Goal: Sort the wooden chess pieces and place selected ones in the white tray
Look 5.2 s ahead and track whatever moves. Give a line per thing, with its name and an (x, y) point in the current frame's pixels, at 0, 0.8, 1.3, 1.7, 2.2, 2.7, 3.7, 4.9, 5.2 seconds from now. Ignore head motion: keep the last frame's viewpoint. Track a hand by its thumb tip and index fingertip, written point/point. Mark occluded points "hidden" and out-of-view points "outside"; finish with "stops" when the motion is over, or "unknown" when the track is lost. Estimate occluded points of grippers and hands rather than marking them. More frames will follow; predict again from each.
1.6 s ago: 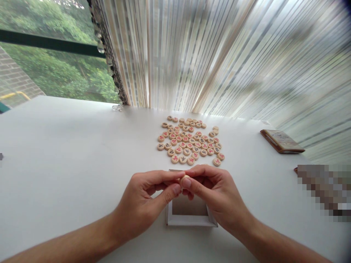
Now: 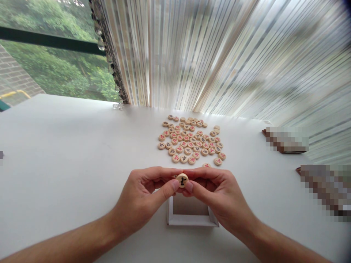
right hand: (182, 190)/(181, 174) (181, 194)/(184, 179) (182, 195)/(183, 178) (182, 187)/(182, 176) (178, 197)/(184, 174) (177, 200)/(181, 177) (183, 186)/(183, 170) (182, 189)/(183, 170) (180, 193)/(181, 174)

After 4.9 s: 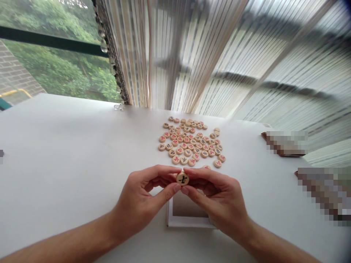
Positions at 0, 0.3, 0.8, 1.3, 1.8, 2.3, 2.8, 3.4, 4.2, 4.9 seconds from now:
round wooden chess piece with black character: (183, 179) (183, 179) (183, 183) (185, 188) (186, 189) (183, 188) (181, 183) (182, 187) (197, 170) (195, 182)
left hand: (181, 187)/(183, 173) (182, 185)/(184, 176) (186, 192)/(191, 176) (185, 197)/(192, 186) (185, 197)/(191, 184) (185, 195)/(190, 184) (177, 184)/(178, 183) (174, 189)/(182, 194) (166, 174)/(175, 175) (167, 174)/(176, 175)
right hand: (182, 190)/(183, 171) (180, 194)/(181, 175) (179, 195)/(177, 182) (182, 187)/(182, 194) (178, 203)/(183, 191) (180, 192)/(177, 193) (181, 191)/(178, 179) (178, 198)/(176, 185) (197, 175)/(196, 172) (196, 185)/(193, 185)

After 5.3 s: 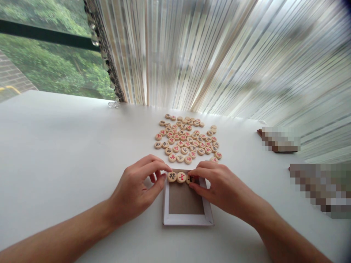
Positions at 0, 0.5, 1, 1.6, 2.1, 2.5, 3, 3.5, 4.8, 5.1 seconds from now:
left hand: (162, 173)/(172, 174) (162, 173)/(172, 174) (162, 162)/(168, 161) (173, 115)/(175, 116) unknown
right hand: (191, 183)/(187, 182) (192, 183)/(187, 179) (209, 153)/(206, 154) (201, 122)/(201, 118) (200, 123)/(198, 125) (201, 122)/(199, 128) (202, 124)/(199, 126) (215, 120)/(214, 121) (211, 128)/(211, 130) (213, 127)/(212, 128)

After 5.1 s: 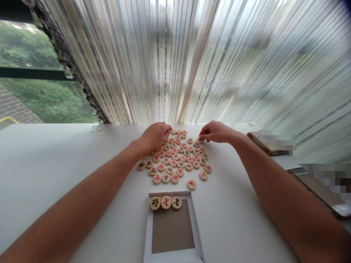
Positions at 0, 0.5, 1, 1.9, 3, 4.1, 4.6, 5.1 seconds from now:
round wooden chess piece with black character: (201, 137) (201, 137) (200, 135) (199, 129) (157, 209) (158, 229) stops
left hand: (171, 131)/(172, 133) (171, 132)/(172, 133) (166, 128)/(169, 130) (170, 131)/(173, 131) (163, 213)/(170, 205) (161, 237)/(165, 217) (158, 236)/(165, 218) (159, 229)/(167, 217)
right hand: (201, 138)/(201, 139) (202, 138)/(199, 136) (199, 133)/(197, 134) (196, 130)/(198, 128) (156, 219)/(157, 201) (162, 237)/(160, 236) (168, 235)/(166, 227) (159, 234)/(159, 228)

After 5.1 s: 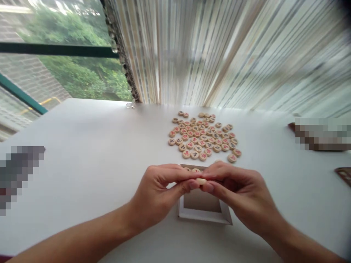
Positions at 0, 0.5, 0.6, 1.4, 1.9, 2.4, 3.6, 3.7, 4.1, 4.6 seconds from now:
round wooden chess piece with black character: (201, 181) (201, 175) (201, 176) (205, 184) (204, 181) (208, 186) (201, 178) stops
left hand: (200, 184)/(208, 176) (200, 181)/(203, 166) (200, 184)/(203, 167) (201, 194)/(216, 179) (198, 186)/(208, 170) (198, 193)/(213, 177) (200, 184)/(202, 172) (200, 184)/(202, 172) (200, 184)/(203, 171) (200, 183)/(200, 170)
right hand: (202, 186)/(202, 182) (205, 184)/(200, 167) (204, 189)/(200, 168) (200, 194)/(209, 184) (203, 199)/(208, 178) (203, 204)/(213, 183) (200, 194)/(202, 173) (199, 191)/(201, 173) (198, 193)/(201, 173) (200, 189)/(202, 170)

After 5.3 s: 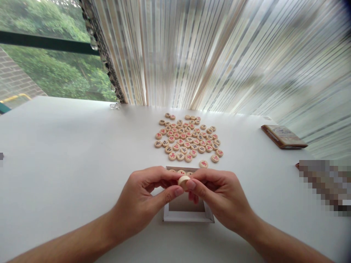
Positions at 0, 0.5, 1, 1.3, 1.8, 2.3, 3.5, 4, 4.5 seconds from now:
round wooden chess piece with black character: (184, 183) (186, 189) (183, 185) (187, 187) (187, 189) (186, 188) (194, 171) (195, 174) (193, 174)
left hand: (183, 189)/(187, 181) (184, 198)/(194, 187) (184, 194)/(191, 177) (181, 194)/(195, 179) (183, 197)/(196, 181) (183, 195)/(192, 179) (170, 178)/(179, 175) (165, 172)/(173, 172) (166, 172)/(174, 173)
right hand: (181, 190)/(182, 190) (176, 204)/(184, 197) (184, 187)/(175, 188) (180, 207)/(180, 189) (179, 199)/(184, 193) (182, 196)/(182, 192) (192, 178)/(190, 169) (194, 178)/(192, 174) (193, 180)/(190, 176)

